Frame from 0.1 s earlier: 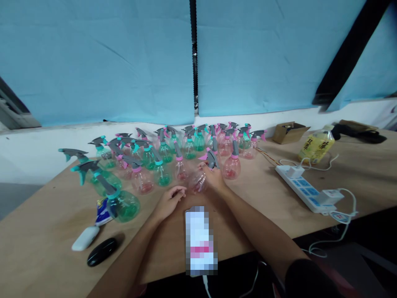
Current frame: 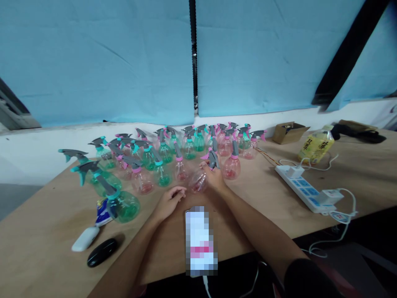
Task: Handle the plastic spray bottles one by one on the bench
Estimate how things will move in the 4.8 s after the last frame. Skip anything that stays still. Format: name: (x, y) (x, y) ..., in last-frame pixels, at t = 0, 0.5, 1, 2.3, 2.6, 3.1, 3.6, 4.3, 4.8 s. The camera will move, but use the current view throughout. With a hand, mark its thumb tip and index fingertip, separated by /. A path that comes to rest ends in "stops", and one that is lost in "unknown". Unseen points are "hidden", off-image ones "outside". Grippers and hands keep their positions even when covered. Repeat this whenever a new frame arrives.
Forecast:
pink spray bottle: (202, 177) (200, 174) (200, 169) (198, 159) stops
pink spray bottle: (215, 154) (215, 154) (215, 154) (215, 154) (215, 154) (213, 169) (205, 183) stops
right hand: (201, 165)/(199, 162) (196, 171)/(204, 158) (201, 171)/(203, 159) (207, 165)/(209, 152) (208, 166)/(210, 158) (206, 163)/(214, 153) (198, 176)/(194, 176) stops

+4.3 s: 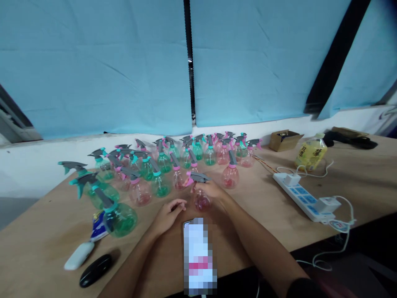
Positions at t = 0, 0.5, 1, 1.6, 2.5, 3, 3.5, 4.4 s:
pink spray bottle: (202, 195) (202, 195) (201, 194) (207, 183) (213, 171) stops
pink spray bottle: (231, 173) (231, 173) (231, 173) (231, 173) (231, 173) (231, 173) (228, 177) (202, 194)
right hand: (195, 187)/(192, 187) (195, 188)/(190, 187) (194, 187)/(191, 188) (203, 175)/(202, 170) (209, 172)/(216, 160) (218, 169)/(225, 158) (225, 166)/(229, 158) (198, 185)/(194, 185)

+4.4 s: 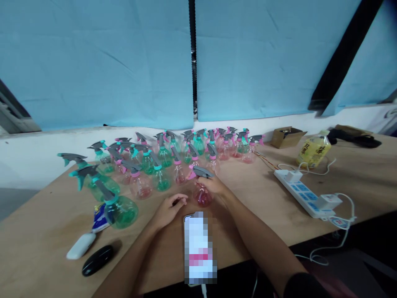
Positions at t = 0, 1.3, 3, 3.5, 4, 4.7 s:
pink spray bottle: (203, 189) (204, 190) (236, 169) (232, 169) stops
green spray bottle: (120, 209) (120, 209) hidden (158, 190) (186, 192) (200, 190)
right hand: (199, 180)/(195, 179) (197, 181)/(193, 182) (232, 166)/(242, 154) (230, 165)/(246, 155) (190, 185)/(196, 163) (192, 183)/(185, 179)

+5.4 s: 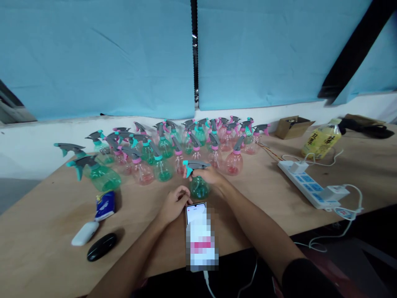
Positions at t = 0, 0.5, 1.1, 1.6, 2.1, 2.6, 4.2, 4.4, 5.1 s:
green spray bottle: (198, 182) (198, 182) (199, 182) (199, 182) (195, 178) (168, 177) (114, 195) stops
pink spray bottle: (142, 170) (142, 170) (142, 170) (142, 170) (142, 170) (142, 170) (139, 171) (140, 171) (148, 176)
left hand: (190, 194)/(189, 197) (189, 197)/(189, 199) (189, 199)/(190, 200) (192, 197)/(193, 201) (189, 194)/(191, 197) (182, 190)/(185, 192) (155, 176)/(129, 167) (155, 177)/(131, 168) (162, 179)/(143, 168)
right hand: (194, 175)/(186, 175) (193, 175)/(185, 172) (193, 175)/(185, 173) (193, 175)/(185, 174) (189, 171)/(188, 161) (178, 182)/(173, 171) (182, 178)/(171, 187) stops

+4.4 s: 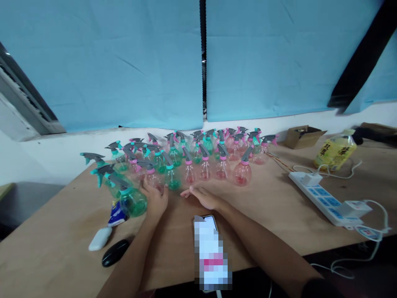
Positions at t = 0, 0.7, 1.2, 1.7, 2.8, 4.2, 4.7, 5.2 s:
pink spray bottle: (153, 179) (161, 183) (189, 191) (205, 196) (205, 194) (199, 184) (184, 183) (163, 190)
left hand: (167, 185)/(146, 175) (173, 187)/(156, 176) (193, 200)/(184, 182) (193, 196)/(194, 191) (192, 197)/(193, 201) (191, 194)/(192, 198) (196, 202)/(197, 203) (189, 195)/(190, 195)
right hand: (192, 187)/(182, 195) (192, 187)/(182, 194) (195, 185)/(197, 174) (198, 188)/(189, 182) (198, 187)/(193, 185) (199, 182)/(198, 169) (191, 186)/(188, 175) (192, 184)/(178, 188)

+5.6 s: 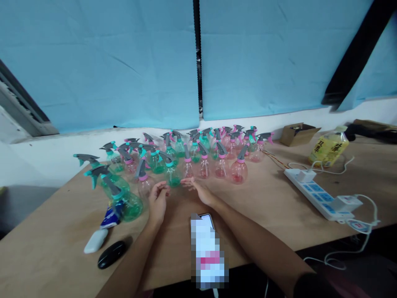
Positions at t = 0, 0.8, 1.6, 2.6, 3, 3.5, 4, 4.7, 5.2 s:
green spray bottle: (172, 173) (173, 175) (188, 186) (202, 191) (202, 191) (202, 191) (201, 191) (197, 188) (178, 183)
left hand: (167, 187)/(166, 183) (176, 188)/(165, 177) (185, 196)/(180, 181) (191, 198)/(191, 201) (191, 199)/(191, 201) (190, 199)/(191, 201) (190, 199)/(190, 201) (188, 198)/(188, 201) (183, 193)/(187, 194)
right hand: (194, 178)/(181, 181) (194, 177)/(183, 175) (190, 184)/(192, 174) (194, 181)/(188, 178) (193, 180)/(187, 178) (193, 181)/(186, 177) (193, 182)/(185, 177) (192, 181)/(189, 175) (187, 186)/(182, 176)

